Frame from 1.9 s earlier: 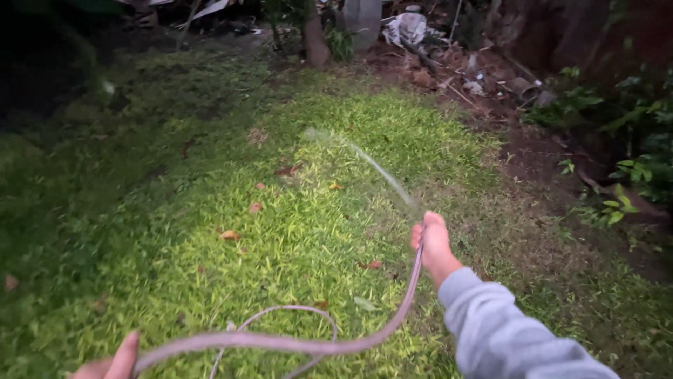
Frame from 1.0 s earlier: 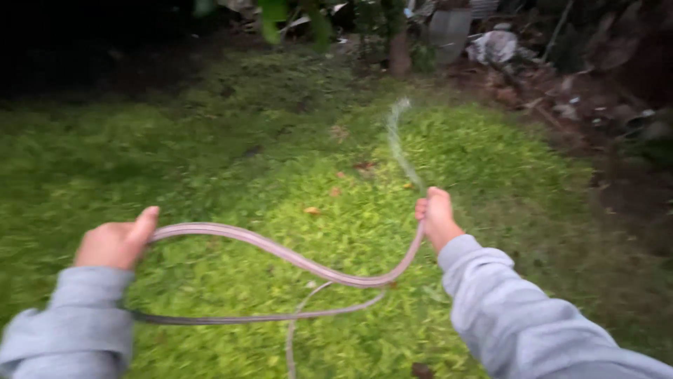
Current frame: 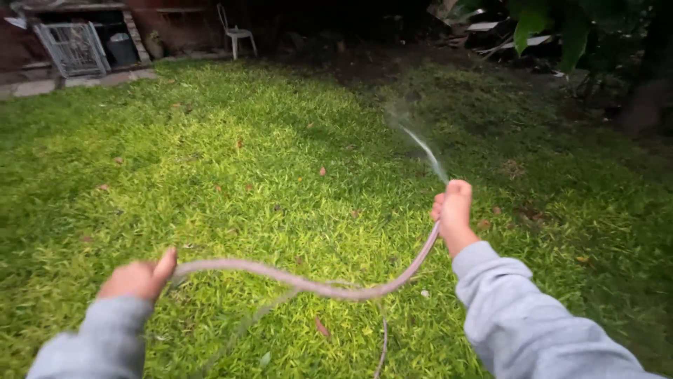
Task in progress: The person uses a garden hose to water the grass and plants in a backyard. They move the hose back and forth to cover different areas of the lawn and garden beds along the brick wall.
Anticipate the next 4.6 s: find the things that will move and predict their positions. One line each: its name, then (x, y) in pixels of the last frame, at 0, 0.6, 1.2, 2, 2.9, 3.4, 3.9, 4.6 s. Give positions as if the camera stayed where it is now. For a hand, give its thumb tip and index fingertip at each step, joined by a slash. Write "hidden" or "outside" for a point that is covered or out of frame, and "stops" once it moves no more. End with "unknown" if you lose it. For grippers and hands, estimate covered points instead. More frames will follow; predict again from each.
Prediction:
pinkish garden hose: (331, 292) (287, 286) (259, 309) (248, 272) (252, 261) (245, 286) (239, 287) (236, 271)
left hand: (172, 254)/(164, 291) (117, 227)/(114, 262) (145, 244)/(138, 276) (108, 220)/(114, 246) (117, 186)/(122, 216) (133, 184)/(138, 214) (133, 189)/(136, 220) (124, 193)/(130, 225)
right hand: (452, 184)/(451, 182) (368, 147)/(364, 148) (307, 154)/(303, 165) (285, 102)/(284, 111) (295, 103)/(292, 112) (266, 142)/(265, 152) (251, 123)/(254, 133) (228, 101)/(230, 111)

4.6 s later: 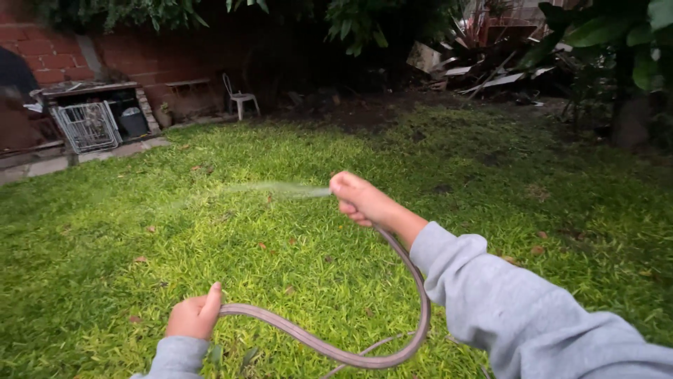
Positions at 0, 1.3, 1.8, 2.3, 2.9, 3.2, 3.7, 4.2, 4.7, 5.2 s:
pinkish garden hose: (357, 361) (347, 331) (333, 290) (311, 280) (267, 244) (262, 234) (254, 226) (241, 218) (237, 211) (249, 197)
left hand: (217, 287)/(222, 320) (183, 297)/(187, 326) (177, 272)/(186, 303) (151, 270)/(164, 302) (122, 225)/(137, 252) (118, 215)/(128, 245) (110, 218)/(127, 246) (96, 216)/(113, 246) (104, 206)/(117, 234) (125, 196)/(134, 220)
right hand: (332, 183)/(334, 192) (340, 164)/(340, 169) (315, 147)/(316, 152) (287, 152)/(287, 158) (251, 139)/(251, 142) (241, 130)/(243, 135) (235, 126)/(236, 132) (235, 117)/(233, 122) (236, 114)/(234, 116) (238, 114)/(236, 115)

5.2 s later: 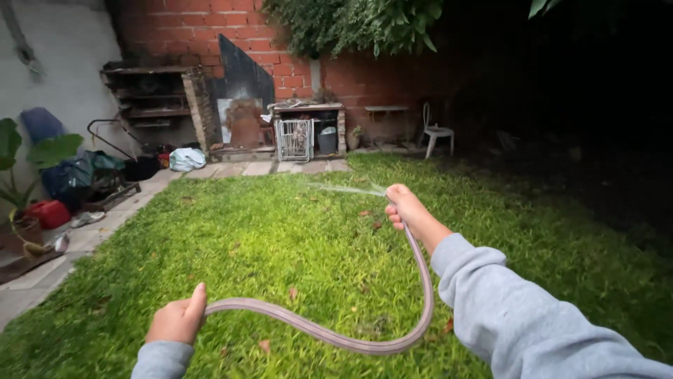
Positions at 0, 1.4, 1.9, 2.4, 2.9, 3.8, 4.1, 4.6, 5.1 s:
pinkish garden hose: (363, 346) (376, 373) (379, 358) (360, 354) (344, 356) (340, 353) (357, 357) (415, 361) (454, 377)
left hand: (200, 291)/(202, 324) (217, 319)/(217, 362) (219, 305)/(221, 345) (188, 305)/(202, 337) (159, 305)/(173, 334) (160, 302)/(176, 332) (192, 297)/(199, 330) (261, 275)/(263, 304) (309, 269)/(310, 294)
right hand: (391, 191)/(387, 192) (395, 199)/(393, 206) (404, 195)/(400, 202) (386, 207)/(382, 215) (362, 206)/(358, 213) (352, 206)/(353, 212) (387, 208)/(386, 212) (467, 211)/(465, 214) (543, 233)/(543, 232)

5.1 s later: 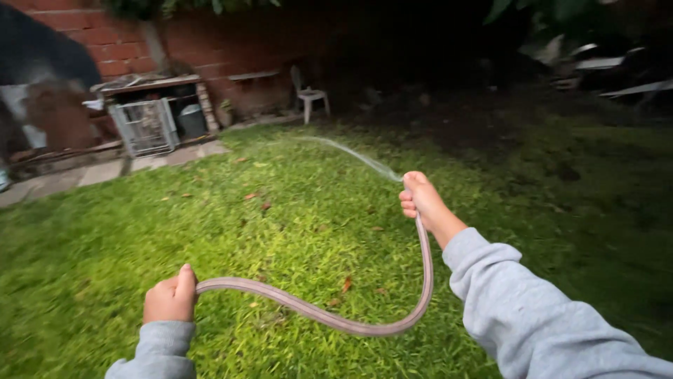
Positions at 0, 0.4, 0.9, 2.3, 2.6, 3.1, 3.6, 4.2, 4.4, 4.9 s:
pinkish garden hose: (352, 327) (365, 326) (331, 331) (353, 340) (361, 349) (365, 357) (355, 349) (339, 339) (338, 334) (352, 336)
left hand: (187, 270)/(196, 296) (221, 246)/(229, 277) (192, 258)/(200, 282) (220, 250)/(229, 280) (225, 255)/(237, 277) (234, 255)/(241, 280) (236, 243)/(241, 272) (233, 235)/(234, 264) (228, 233)/(231, 263) (241, 233)/(243, 260)
right hand: (407, 179)/(407, 178) (436, 176)/(430, 178) (391, 195)/(387, 200) (472, 202)/(464, 200) (487, 207)/(479, 206) (508, 217)/(503, 214) (504, 225)/(499, 223) (460, 253)/(454, 254) (475, 250)/(467, 249) (506, 276)/(503, 273)

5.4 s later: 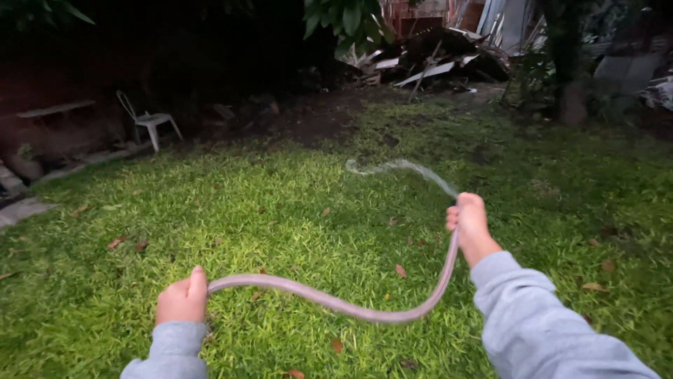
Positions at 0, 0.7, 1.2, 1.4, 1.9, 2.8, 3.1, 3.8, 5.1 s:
pinkish garden hose: (357, 312) (380, 305) (412, 302) (432, 298) (452, 306) (411, 309) (391, 302) (340, 282) (174, 330)
left hand: (198, 271)/(208, 301) (229, 262)/(232, 285) (273, 246)/(274, 273) (295, 239)/(296, 259) (322, 239)/(326, 266) (292, 236)/(293, 263) (276, 232)/(277, 261) (190, 245)/(197, 269) outside
right hand: (463, 197)/(455, 195) (504, 197)/(501, 193) (546, 215)/(543, 211) (559, 209)/(557, 206) (606, 230)/(602, 226) (574, 238)/(578, 230) (563, 241)/(559, 237) (444, 179)/(443, 176) (182, 174)/(181, 175)

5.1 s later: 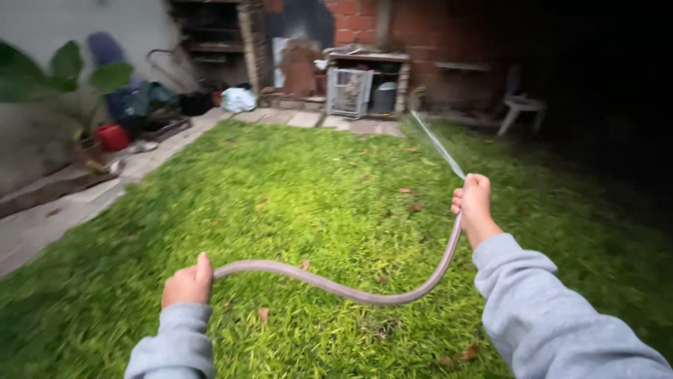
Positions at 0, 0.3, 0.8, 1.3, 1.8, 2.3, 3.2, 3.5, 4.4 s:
pinkish garden hose: (363, 297) (333, 292) (299, 302) (286, 295) (276, 325) (281, 347) (284, 327) (290, 334) (276, 339)
left hand: (205, 259)/(208, 282) (163, 269)/(169, 295) (113, 285)/(125, 314) (104, 275)/(113, 311) (91, 316)/(103, 352) (103, 333)/(114, 371) (105, 318)/(118, 353) (130, 310)/(142, 341) (114, 317)/(126, 349)
right hand: (472, 176)/(470, 176) (391, 185)/(389, 186) (327, 179)/(325, 179) (293, 199)/(294, 201) (257, 209)/(261, 214) (245, 253)/(244, 261) (276, 215)/(272, 221) (260, 224)/(263, 229) (237, 240)/(233, 250)

